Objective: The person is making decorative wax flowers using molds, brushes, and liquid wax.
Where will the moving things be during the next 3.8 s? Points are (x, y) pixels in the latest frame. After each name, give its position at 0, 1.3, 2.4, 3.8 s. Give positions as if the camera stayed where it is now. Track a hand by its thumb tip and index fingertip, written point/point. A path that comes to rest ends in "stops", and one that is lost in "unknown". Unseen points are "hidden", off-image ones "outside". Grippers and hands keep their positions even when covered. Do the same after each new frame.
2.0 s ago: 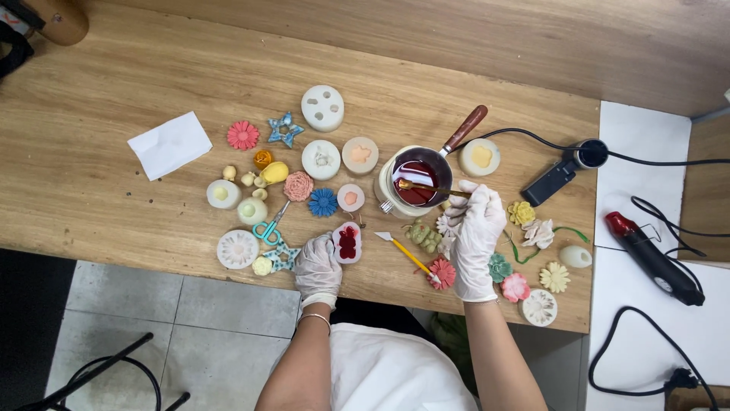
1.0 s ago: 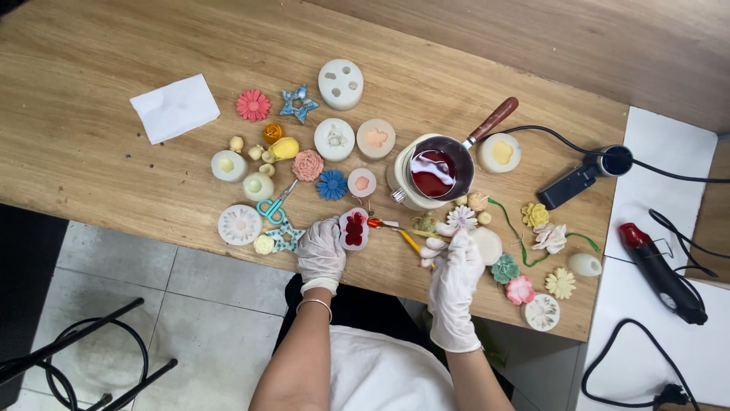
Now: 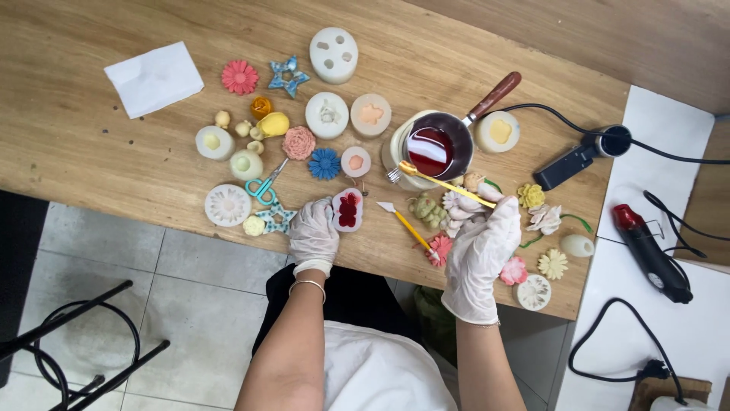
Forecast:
long-handled gold spoon: (445, 185) (407, 212) (434, 193) (416, 196)
right hand: (514, 201)/(480, 191) (473, 219)/(455, 212) (495, 200)/(470, 196) (477, 200)/(459, 197)

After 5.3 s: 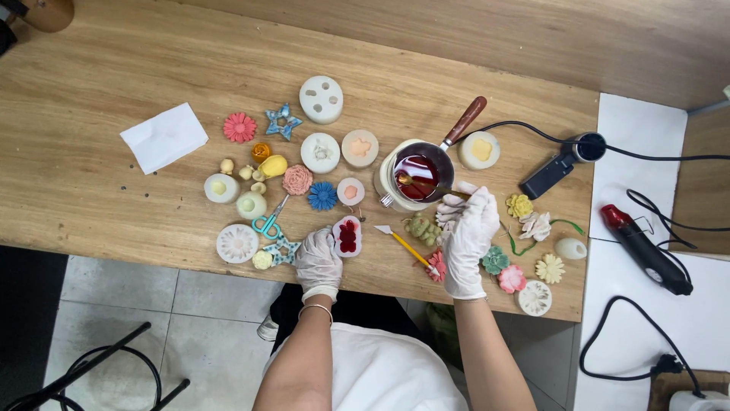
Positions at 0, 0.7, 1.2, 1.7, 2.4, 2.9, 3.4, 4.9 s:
long-handled gold spoon: (435, 188) (436, 198) (378, 234) (376, 232) (442, 184) (435, 184) (430, 200) (443, 195)
right hand: (487, 191)/(463, 189) (501, 201)/(473, 197) (423, 222)/(407, 225) (420, 220)/(404, 226) (506, 194)/(480, 189) (483, 178)/(463, 180) (496, 200)/(470, 199) (504, 204)/(480, 201)

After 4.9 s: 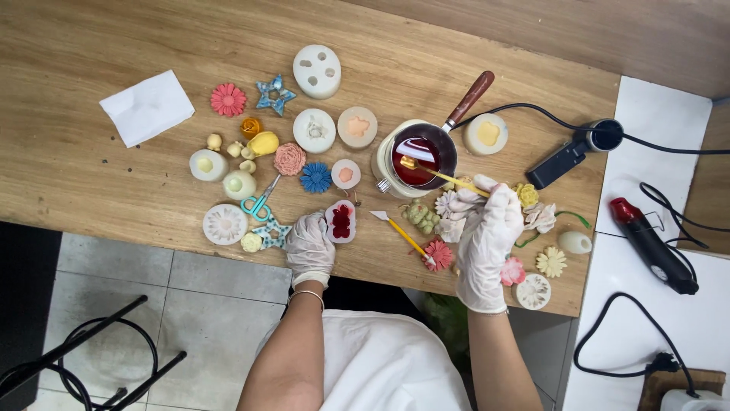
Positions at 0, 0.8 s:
right hand: (508, 189)/(483, 184) (500, 173)/(479, 172)

